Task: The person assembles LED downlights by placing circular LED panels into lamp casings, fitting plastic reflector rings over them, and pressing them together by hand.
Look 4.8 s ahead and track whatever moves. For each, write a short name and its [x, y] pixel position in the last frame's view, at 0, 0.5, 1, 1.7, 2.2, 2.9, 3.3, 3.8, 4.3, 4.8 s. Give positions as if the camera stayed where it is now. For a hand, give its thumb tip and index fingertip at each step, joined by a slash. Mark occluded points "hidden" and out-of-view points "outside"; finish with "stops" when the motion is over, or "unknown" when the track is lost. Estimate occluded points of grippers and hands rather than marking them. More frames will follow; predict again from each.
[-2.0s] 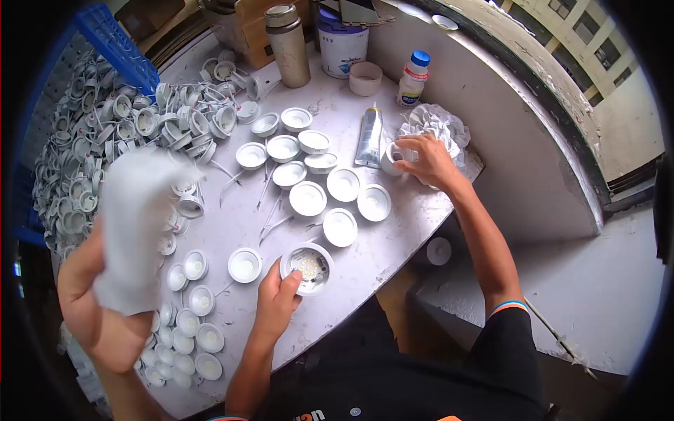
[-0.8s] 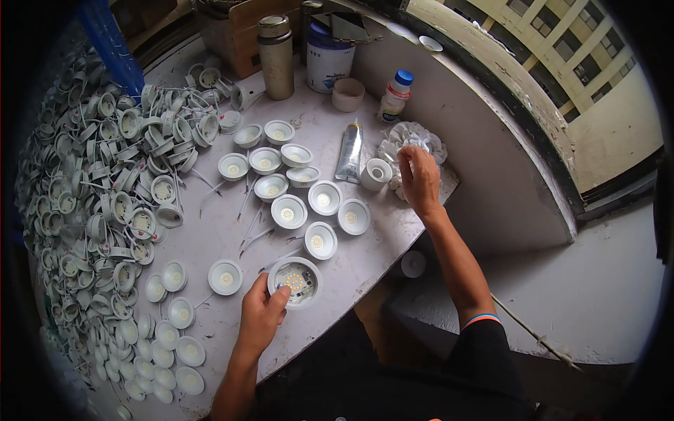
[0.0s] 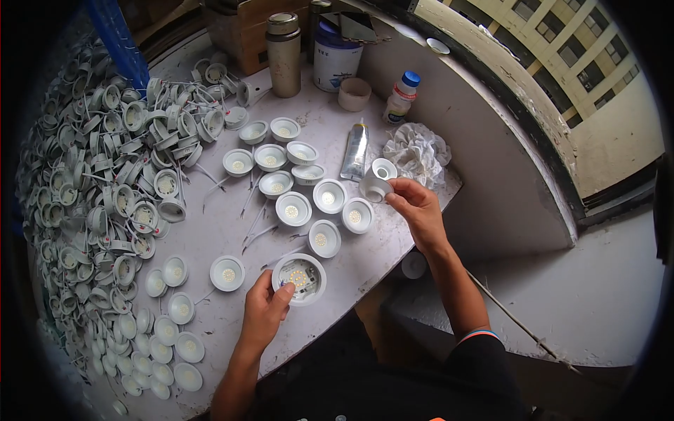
white LED lamp casing with wire: [299, 279] [300, 273] [300, 282] [310, 291] [310, 292] [306, 287] [309, 287] [308, 289] [299, 285] [304, 286]
white plastic reflector ring: [383, 171] [356, 222] [297, 282] [309, 289] [309, 290] [305, 286] [308, 286] [307, 288] [298, 285] [307, 284]
left hand: [292, 284]/[292, 282] [289, 278]/[296, 276] [270, 285]/[295, 289] [300, 301]/[300, 287] [297, 293]/[297, 285] [287, 279]/[296, 285] [297, 284]/[298, 279] [295, 282]/[298, 281] [271, 280]/[288, 284] [286, 282]/[290, 283]
right hand: [388, 196]/[383, 187] [368, 236]/[371, 229] [323, 299]/[313, 294] [316, 288]/[304, 260] [320, 288]/[303, 264] [317, 284]/[302, 262] [315, 281]/[301, 260] [313, 280]/[299, 262] [316, 311]/[304, 293] [321, 298]/[320, 290]

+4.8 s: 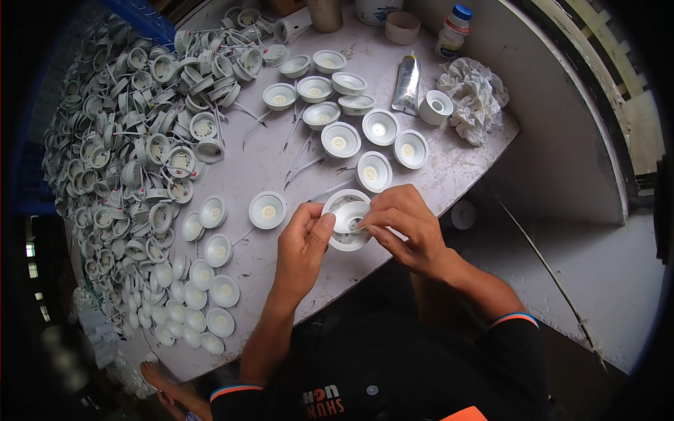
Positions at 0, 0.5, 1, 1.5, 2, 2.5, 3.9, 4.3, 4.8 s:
white LED lamp casing with wire: [349, 220] [352, 223] [354, 229] [361, 229] [360, 227] [364, 227] [281, 125] stops
white plastic reflector ring: [352, 217] [353, 222] [353, 228] [360, 228] [359, 226] [363, 226] [281, 124] stops
white LED lamp casing with wire: hidden hidden [233, 95] [233, 95] [233, 95] [233, 95] [222, 91] [200, 66] [321, 236]
left hand: [328, 214]/[333, 217] [324, 214]/[339, 220] [343, 232]/[343, 218] [350, 236]/[350, 220] [351, 220]/[347, 216] [356, 225]/[355, 216] [216, 98]/[211, 91] [202, 100]/[193, 87] [330, 248]/[322, 200]
right hand: [367, 236]/[367, 225] [362, 248]/[353, 236] [372, 226]/[362, 198] [373, 224]/[360, 199] [371, 220]/[366, 196] [371, 219]/[363, 197] [350, 189]/[344, 181] [343, 186]/[335, 174] [364, 192]/[342, 190]

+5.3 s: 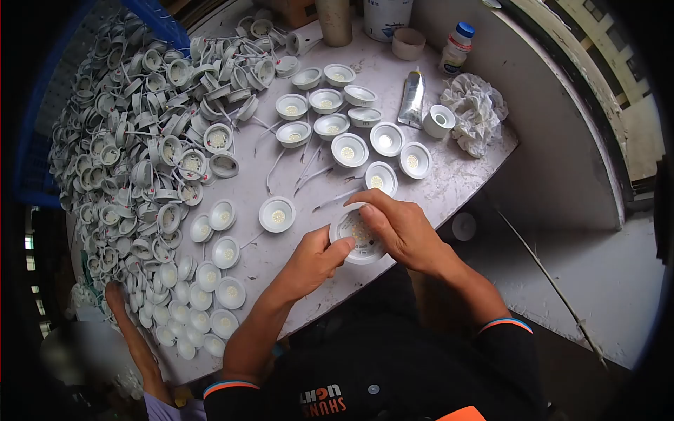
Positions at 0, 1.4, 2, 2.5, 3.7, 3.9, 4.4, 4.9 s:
white LED lamp casing with wire: [359, 233] [348, 215] [347, 215] [347, 224] [364, 236] stops
white plastic reflector ring: [442, 117] [443, 110] [479, 110] [426, 144] [363, 235] stops
left hand: [350, 238]/[352, 246] [342, 227]/[347, 224] [341, 226]/[346, 222] [343, 233]/[345, 232] [340, 230]/[362, 231] [349, 235]/[362, 232] [361, 237]/[360, 228] [359, 235]/[362, 231]
right hand: [364, 209]/[354, 204] [443, 126]/[446, 113] [468, 105]/[471, 103] [437, 160]/[436, 151] [376, 227]/[368, 198] [376, 228]/[366, 204] stops

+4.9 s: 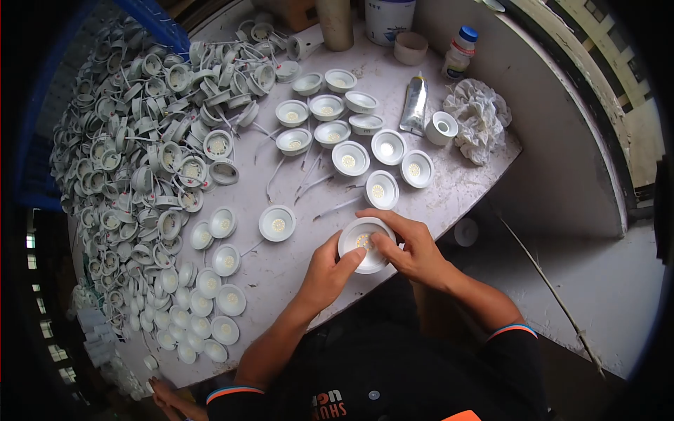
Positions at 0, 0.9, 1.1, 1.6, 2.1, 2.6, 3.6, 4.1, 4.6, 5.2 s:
white LED lamp casing with wire: [366, 244] [315, 169] stops
white plastic reflector ring: [365, 243] [315, 168] stops
white LED lamp casing with wire: [223, 172] [223, 172] [223, 172] [246, 166] [309, 260] [338, 256] [353, 235] [354, 232] [357, 222] [358, 239]
white plastic reflector ring: [444, 124] [444, 124] [444, 124] [444, 124] [444, 124] [444, 124] [444, 124] [444, 123] [446, 115] [358, 238]
left hand: [359, 248]/[362, 243] [294, 191]/[276, 174] [218, 167]/[210, 150] [239, 175]/[229, 171] [293, 255]/[280, 240] [333, 271]/[332, 255] [348, 243]/[355, 243] [349, 238]/[354, 240] [344, 221]/[356, 230] [348, 246]/[359, 239]
right hand: [375, 238]/[363, 213] [382, 213]/[374, 202] [374, 211]/[367, 202] [327, 236]/[318, 224] [306, 247]/[298, 211] [336, 240]/[326, 223] [446, 130]/[452, 112] [445, 135]/[450, 117] [453, 131]/[452, 124] [381, 246]/[375, 220]

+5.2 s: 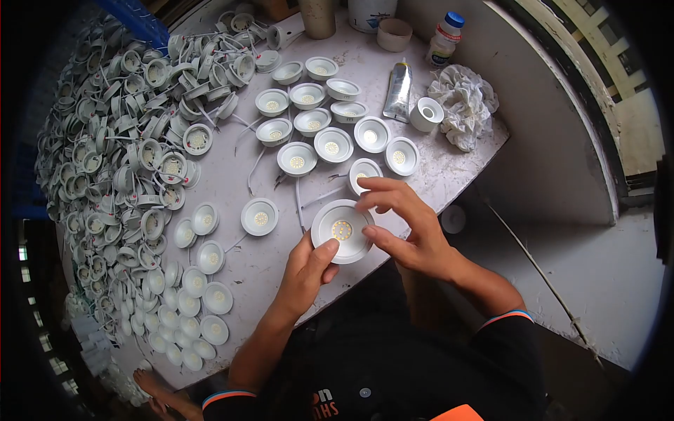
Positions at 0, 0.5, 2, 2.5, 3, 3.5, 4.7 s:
white LED lamp casing with wire: [342, 230] [351, 243] [330, 234] [221, 162] [247, 151] stops
white plastic reflector ring: [342, 229] [350, 241] [330, 233] [221, 162] [247, 151] stops
white LED lamp casing with wire: [226, 106] [226, 106] [226, 106] [226, 106] [226, 106] [231, 95] [338, 235]
left hand: [331, 238]/[344, 230] [340, 251]/[338, 238] [308, 233]/[320, 221] [212, 164]/[223, 166] [219, 127]/[221, 139] [221, 102]/[224, 108] [317, 240]/[328, 231]
right hand: [367, 238]/[359, 211] [362, 240]/[345, 212] [357, 226]/[340, 202] [356, 219]/[344, 204] [333, 203]/[323, 193] [328, 208]/[319, 198] [347, 210]/[330, 199]

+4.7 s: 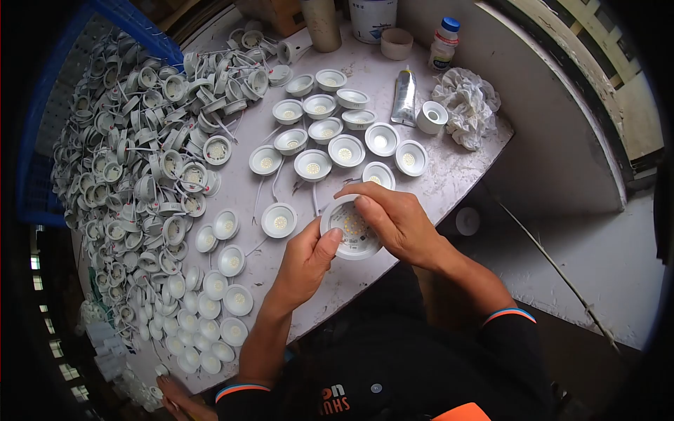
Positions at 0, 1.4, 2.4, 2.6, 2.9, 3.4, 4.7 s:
white LED lamp casing with wire: [352, 226] [354, 228] [343, 219] [344, 223] [350, 226] [363, 235] [360, 225]
white plastic reflector ring: [435, 113] [434, 110] [350, 214] [346, 225] [349, 226] [363, 235] [360, 225]
left hand: [333, 231]/[343, 225] [347, 232]/[353, 235] [319, 216]/[348, 227] [321, 223]/[345, 232] [331, 227]/[350, 232] [354, 244]/[354, 233] [350, 234]/[339, 221]
right hand: [359, 201]/[344, 193] [439, 116]/[440, 112] [377, 225]/[366, 214] [370, 241]/[355, 227] [372, 237]/[360, 201] [369, 228]/[357, 208] [377, 223]/[373, 213]

